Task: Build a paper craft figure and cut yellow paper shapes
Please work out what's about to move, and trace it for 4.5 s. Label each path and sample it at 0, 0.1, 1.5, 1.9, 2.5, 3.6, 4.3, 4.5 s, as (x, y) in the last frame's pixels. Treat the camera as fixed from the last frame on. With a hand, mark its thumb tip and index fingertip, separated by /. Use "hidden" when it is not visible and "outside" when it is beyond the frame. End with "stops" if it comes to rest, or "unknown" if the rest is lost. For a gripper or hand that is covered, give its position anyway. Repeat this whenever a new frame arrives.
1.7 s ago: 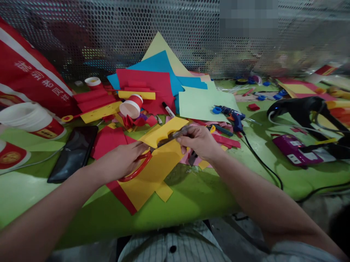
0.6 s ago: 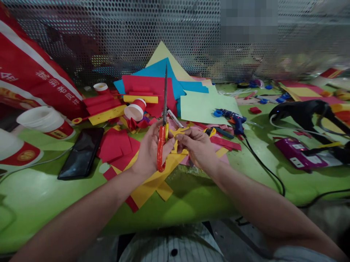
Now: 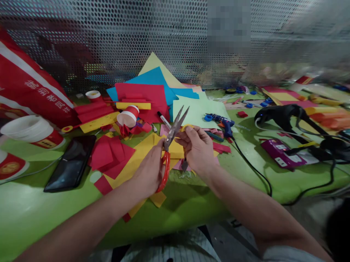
red and yellow handled scissors: (167, 144) (171, 146) (170, 148) (159, 140) (153, 139) (150, 141) (156, 148) (156, 149)
small round yellow paper cutout: (185, 129) (187, 130) (187, 132) (174, 137) (163, 151) (174, 134) (177, 136) (176, 137)
left hand: (164, 157)/(166, 142) (166, 169)/(169, 141) (158, 170)/(169, 141) (163, 146)/(164, 136) (157, 142)/(157, 137) (143, 154)/(150, 133) (145, 159)/(155, 138) (145, 159)/(156, 139)
right hand: (186, 128)/(187, 132) (188, 127)/(189, 131) (185, 130)/(187, 133) (172, 136)/(172, 140) (159, 155)/(165, 155) (174, 135)/(174, 137) (173, 138)/(173, 139) (173, 140)/(173, 140)

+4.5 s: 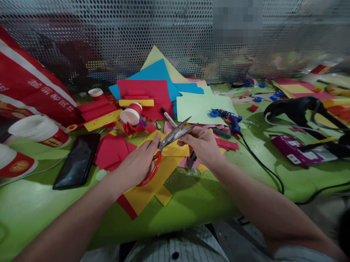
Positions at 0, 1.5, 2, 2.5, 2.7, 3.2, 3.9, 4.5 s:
red and yellow handled scissors: (161, 146) (150, 138) (156, 151) (144, 174) stops
small round yellow paper cutout: (181, 134) (181, 131) (178, 132) (167, 142) (168, 146) (166, 148) (165, 148) (163, 146)
left hand: (150, 157)/(160, 136) (143, 150)/(149, 133) (154, 152)/(154, 148) (167, 146)/(167, 152) (164, 149)/(165, 154) (168, 146)/(165, 153) (168, 148)/(165, 150) (163, 142)/(160, 147)
right hand: (178, 137)/(178, 137) (181, 129)/(181, 130) (177, 131)/(179, 135) (168, 141)/(170, 145) (168, 140)/(170, 147) (168, 142)/(168, 146) (166, 145)/(165, 145) (162, 150)/(164, 149)

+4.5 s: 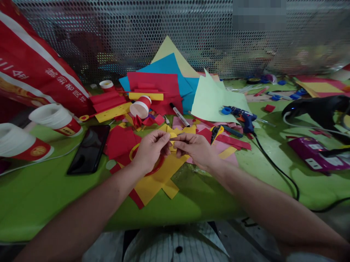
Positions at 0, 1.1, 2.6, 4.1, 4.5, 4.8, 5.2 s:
left hand: (173, 135)/(169, 141) (174, 140)/(168, 142) (176, 141)/(174, 147) (170, 139)/(168, 140) (174, 143)/(170, 143) (175, 142)/(169, 138) (176, 141)/(168, 145)
right hand: (172, 143)/(173, 142) (179, 133)/(177, 147) (177, 139)/(178, 146) (175, 139)/(177, 134) (176, 138)/(177, 140) (175, 139)/(176, 141) (178, 135)/(175, 140)

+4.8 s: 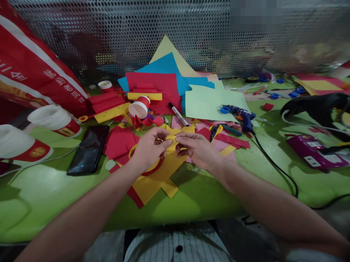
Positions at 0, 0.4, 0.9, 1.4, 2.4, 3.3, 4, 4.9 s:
red and yellow handled scissors: (154, 165) (154, 165) (154, 165) (154, 165) (161, 145) (172, 139) stops
small round yellow paper cutout: (172, 140) (171, 139) (172, 141) (174, 138) (194, 121) (198, 120) (190, 128) (190, 129)
left hand: (174, 142)/(168, 137) (175, 141)/(167, 145) (177, 145)/(169, 147) (173, 142)/(169, 145) (148, 157)/(156, 143) (164, 157)/(169, 130) (165, 156)/(169, 130) (162, 154)/(170, 128)
right hand: (174, 138)/(175, 140) (177, 135)/(174, 139) (173, 140)/(174, 145) (175, 136)/(176, 138) (193, 117)/(192, 121) (197, 119)/(195, 122) (190, 126)/(188, 129) (190, 127)/(188, 131)

